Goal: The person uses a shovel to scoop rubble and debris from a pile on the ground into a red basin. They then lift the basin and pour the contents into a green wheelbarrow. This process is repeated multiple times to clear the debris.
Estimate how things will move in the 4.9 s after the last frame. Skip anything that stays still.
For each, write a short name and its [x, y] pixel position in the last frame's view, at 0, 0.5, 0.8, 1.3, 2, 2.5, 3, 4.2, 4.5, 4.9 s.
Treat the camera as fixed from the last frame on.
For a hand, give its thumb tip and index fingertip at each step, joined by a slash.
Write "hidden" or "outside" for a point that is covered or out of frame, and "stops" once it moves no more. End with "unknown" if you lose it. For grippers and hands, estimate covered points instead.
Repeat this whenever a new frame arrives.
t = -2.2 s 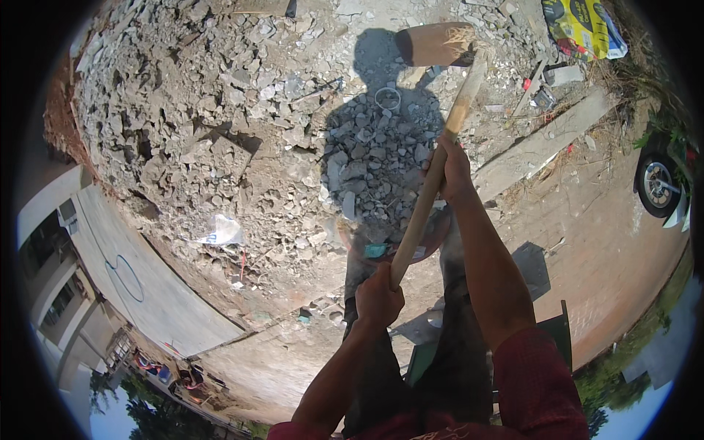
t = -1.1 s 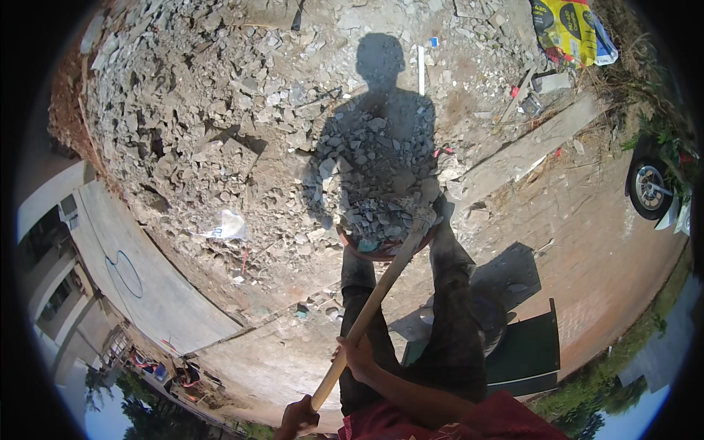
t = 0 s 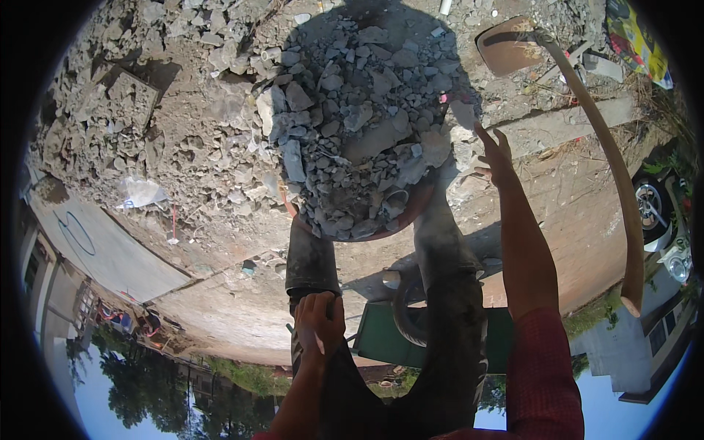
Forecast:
red scoop-shaped basin: [361, 154] [361, 154] [361, 154] [358, 153] [364, 168] [353, 264] [329, 320] [382, 330] stops
pale flat concrete chunk: [464, 113] [476, 127] [452, 200] [398, 205] [408, 239] [421, 410] [357, 429] [370, 381] [381, 369] [395, 364]
left hand: [337, 301]/[330, 297] [335, 286]/[331, 286] [331, 273]/[326, 273] [261, 156]/[279, 160] [279, 184]/[283, 179] outside/[219, 413] outside [437, 374]/[430, 360] [439, 364]/[434, 348] [438, 355]/[433, 349]
right hand: [476, 126]/[494, 132] [466, 141]/[484, 117] [435, 207]/[468, 180] [448, 157]/[442, 161] [468, 168]/[450, 166] [544, 382]/[525, 365] [434, 407]/[419, 388] [373, 383]/[364, 373] [383, 373]/[372, 365] [390, 372]/[381, 369]

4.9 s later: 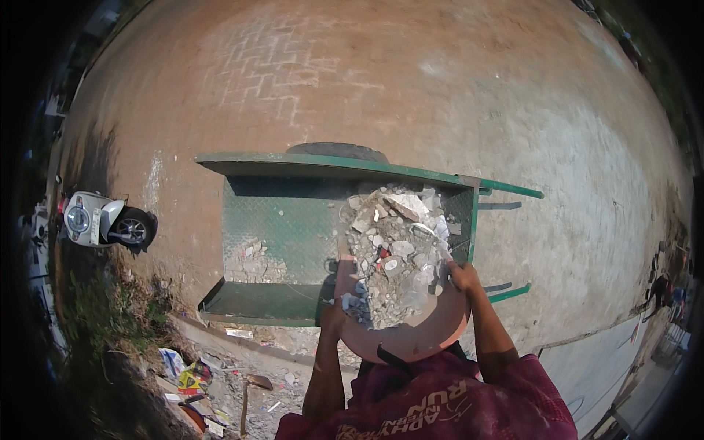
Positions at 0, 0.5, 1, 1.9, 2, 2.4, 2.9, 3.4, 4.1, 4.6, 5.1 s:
wooden-handled hoe (shovel): [245, 400] [245, 400] [245, 400] [245, 400] [245, 400] [245, 400] [245, 400] [245, 400] [248, 399] [273, 390] [310, 413]
red scoop-shaped basin: [400, 308] [396, 319] [385, 334] [367, 425] [365, 426] [335, 421] [341, 390] [355, 383] stops
pale flat concrete chunk: [417, 288] [428, 240] [428, 240] hidden hidden hidden hidden hidden hidden hidden hidden
left hand: [338, 297]/[342, 310] [327, 317]/[339, 321] [322, 353]/[339, 352] outside outside/[399, 438] outside/[371, 434] [373, 405]/[380, 396] [388, 391]/[394, 385] [393, 389]/[398, 382] [306, 421]/[315, 415] [345, 430]/[348, 427]
right hand: [449, 259]/[454, 274] [451, 282]/[450, 288] [439, 276]/[437, 279] [320, 416]/[321, 412] [319, 419]/[320, 415] [294, 410]/[294, 406] [304, 382]/[304, 378] [321, 384]/[321, 380] [245, 411]/[237, 410] [286, 403]/[286, 399] [326, 421]/[325, 421]

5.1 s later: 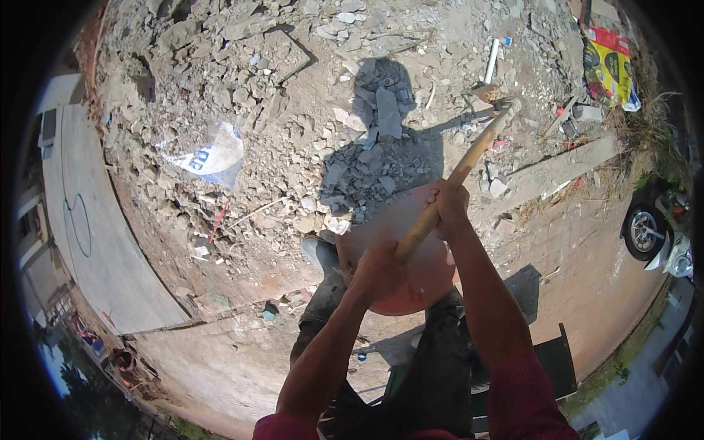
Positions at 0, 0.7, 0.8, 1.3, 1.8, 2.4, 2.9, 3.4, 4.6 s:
wooden-handled hoe (shovel): [468, 163] [407, 273] [411, 291] [373, 52] [416, 201] [372, 121] [423, 218] [338, 50] [372, 91]
left hand: [405, 264]/[398, 256] [349, 427]/[341, 419] [342, 437]/[334, 429] [375, 229]/[359, 223] [415, 356]/[406, 354] [386, 279]/[374, 271] [449, 370]/[441, 367] [356, 215]/[349, 204] [404, 245]/[398, 237]
right hand: [434, 180]/[438, 182] [379, 293]/[384, 297] [380, 312]/[387, 312] [343, 53]/[353, 61] [394, 251]/[405, 245] [349, 146]/[360, 148] [416, 288]/[423, 284] [304, 24]/[319, 32] [351, 105]/[363, 112]

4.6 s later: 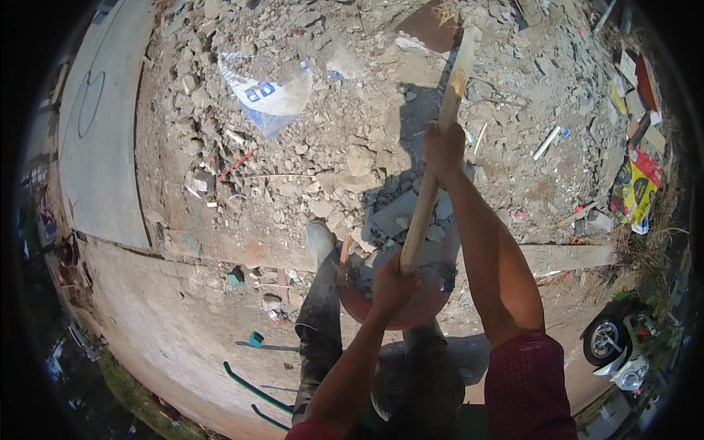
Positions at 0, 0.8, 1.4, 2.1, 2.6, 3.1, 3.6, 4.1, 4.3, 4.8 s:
wooden-handled hoe (shovel): [448, 119] [480, 126] [440, 188] [417, 334] [447, 116] [413, 221] [408, 334] [548, 227] [494, 248] [502, 247]
left hand: [421, 269]/[415, 260] [430, 292]/[426, 280] [437, 343]/[430, 338] outside [434, 271]/[427, 258] [430, 376]/[425, 368] outside [464, 324]/[463, 310] [432, 321]/[429, 307] [425, 330]/[426, 315]
right hand: [431, 122]/[437, 134] [455, 136]/[461, 150] [419, 190]/[422, 195] [384, 362]/[395, 359] [421, 120]/[434, 120] [403, 239]/[415, 231] [371, 366]/[383, 361] [539, 217]/[531, 227] [487, 234]/[483, 241] [488, 236]/[482, 245]

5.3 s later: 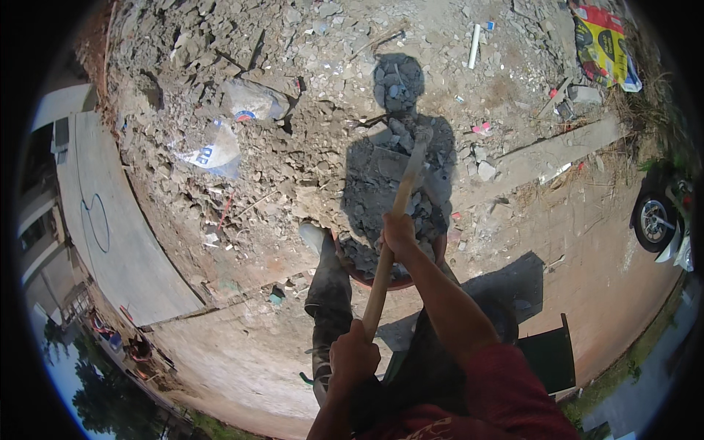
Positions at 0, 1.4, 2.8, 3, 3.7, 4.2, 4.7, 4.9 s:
wooden-handled hoe (shovel): [401, 203] [384, 218] [492, 102] [509, 116] stops
red scoop-shaped basin: [388, 238] [388, 238] [388, 238] [388, 238] [387, 239] [419, 309] [506, 391] [485, 418]
left hand: [370, 345]/[361, 336] [390, 350]/[380, 345] [363, 284]/[359, 286] [334, 245]/[338, 251] [328, 241]/[337, 247] [297, 336]/[305, 317] [400, 378]/[391, 365] [463, 396]/[459, 369]
right hand: [385, 214]/[389, 220] [373, 230]/[380, 237] [515, 123]/[517, 102] [452, 166]/[462, 163] [443, 208]/[442, 216] [526, 265]/[504, 255] [559, 370]/[540, 348] [518, 405]/[500, 385]

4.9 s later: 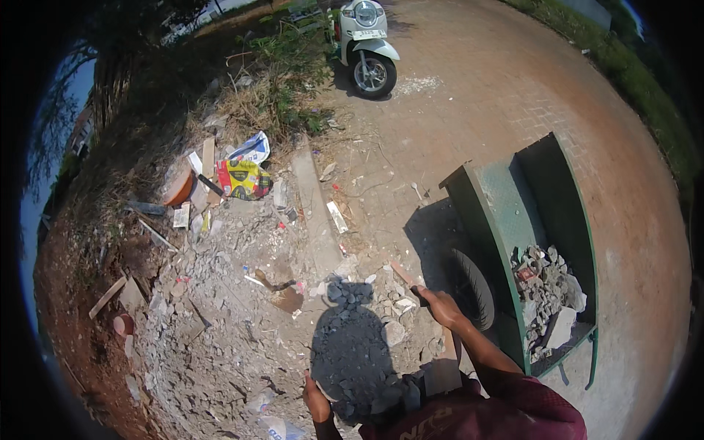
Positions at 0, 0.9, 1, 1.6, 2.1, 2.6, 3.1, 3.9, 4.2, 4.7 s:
red scoop-shaped basin: [374, 346] [516, 336] [519, 333] [523, 318] [556, 307] [533, 314] [422, 331] [334, 377] [324, 356] [335, 345]
left hand: [305, 372]/[321, 365] [490, 283]/[476, 290] [494, 283]/[488, 288] [511, 257]/[498, 267] [544, 238]/[537, 250] [495, 274]/[497, 282] [379, 359]/[378, 359] [352, 422]/[357, 418] [338, 408]/[340, 404] [335, 395]/[337, 392]
right hand: [422, 287]/[424, 299] [565, 333]/[547, 342] [563, 332]/[545, 343] [548, 324]/[537, 335] [568, 329]/[562, 328] [563, 323]/[557, 322] [464, 266]/[454, 267] [306, 320]/[308, 322] [303, 303]/[307, 306] [325, 292]/[329, 294]

